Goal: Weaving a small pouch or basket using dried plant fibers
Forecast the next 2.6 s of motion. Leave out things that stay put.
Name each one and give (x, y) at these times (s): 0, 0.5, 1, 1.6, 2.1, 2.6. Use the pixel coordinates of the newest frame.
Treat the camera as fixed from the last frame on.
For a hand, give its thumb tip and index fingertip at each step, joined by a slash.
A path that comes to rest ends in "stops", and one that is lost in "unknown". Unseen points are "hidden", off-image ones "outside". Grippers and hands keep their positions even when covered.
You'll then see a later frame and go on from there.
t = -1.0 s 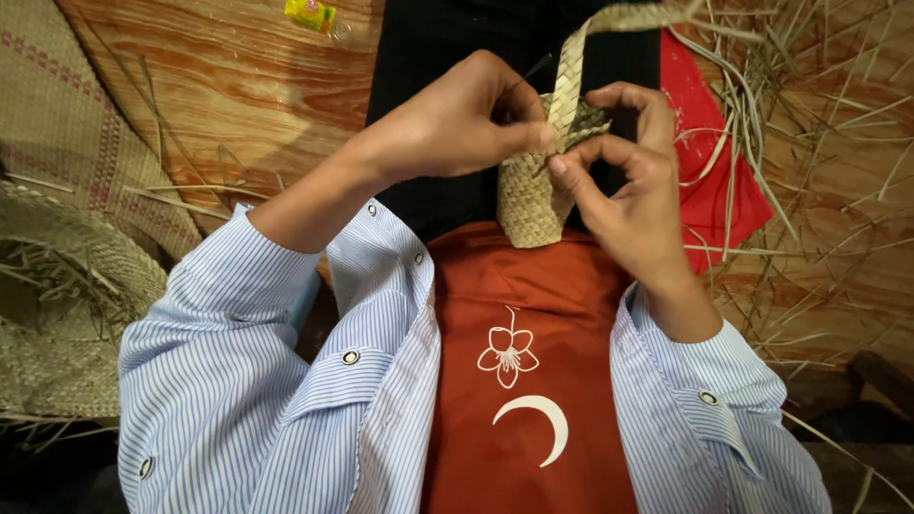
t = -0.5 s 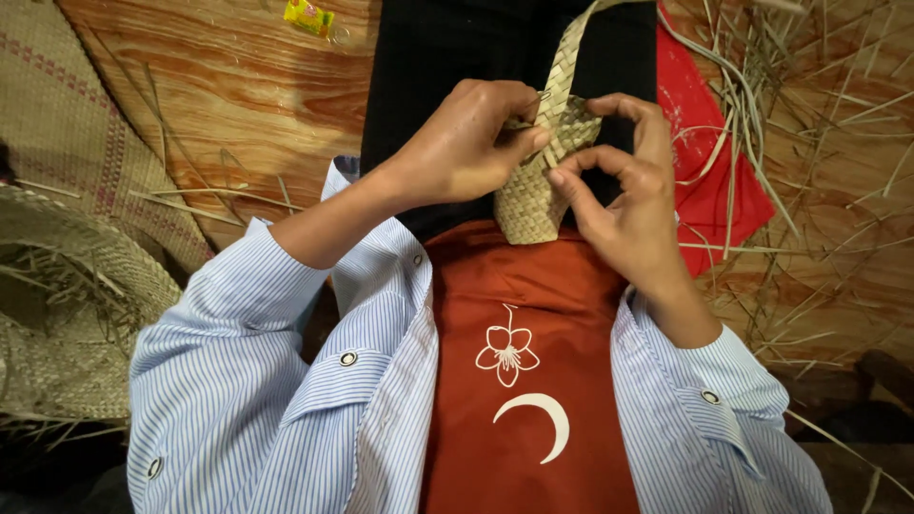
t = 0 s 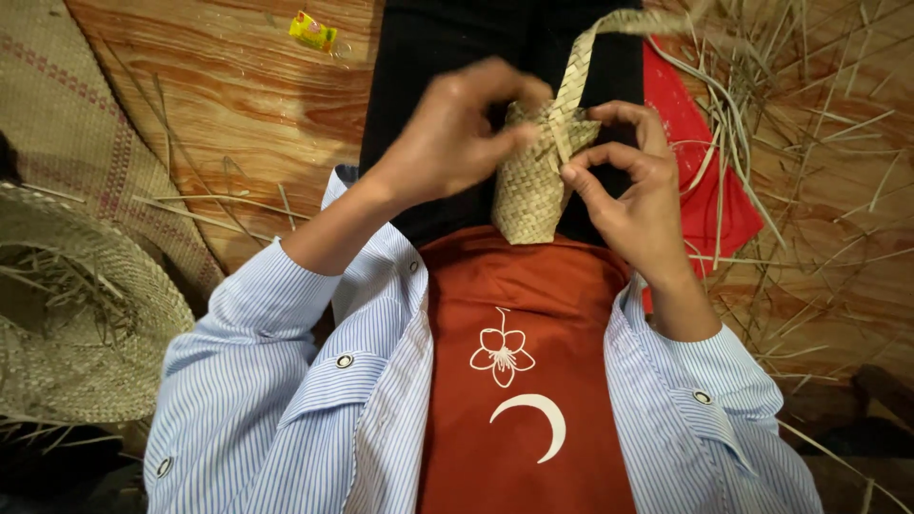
thin pink-handled tool: hidden (416, 118) (406, 86) (419, 66) (438, 58) hidden
left hand: (533, 132)/(546, 106) (533, 160)/(544, 150) (514, 104)/(522, 101) (526, 117)/(525, 111) (532, 114)/(529, 116) (517, 98)/(510, 109)
right hand: (562, 166)/(570, 164) (555, 176)/(577, 180) (564, 138)/(559, 116) (561, 133)/(563, 122) (554, 138)/(561, 121) (556, 139)/(585, 116)

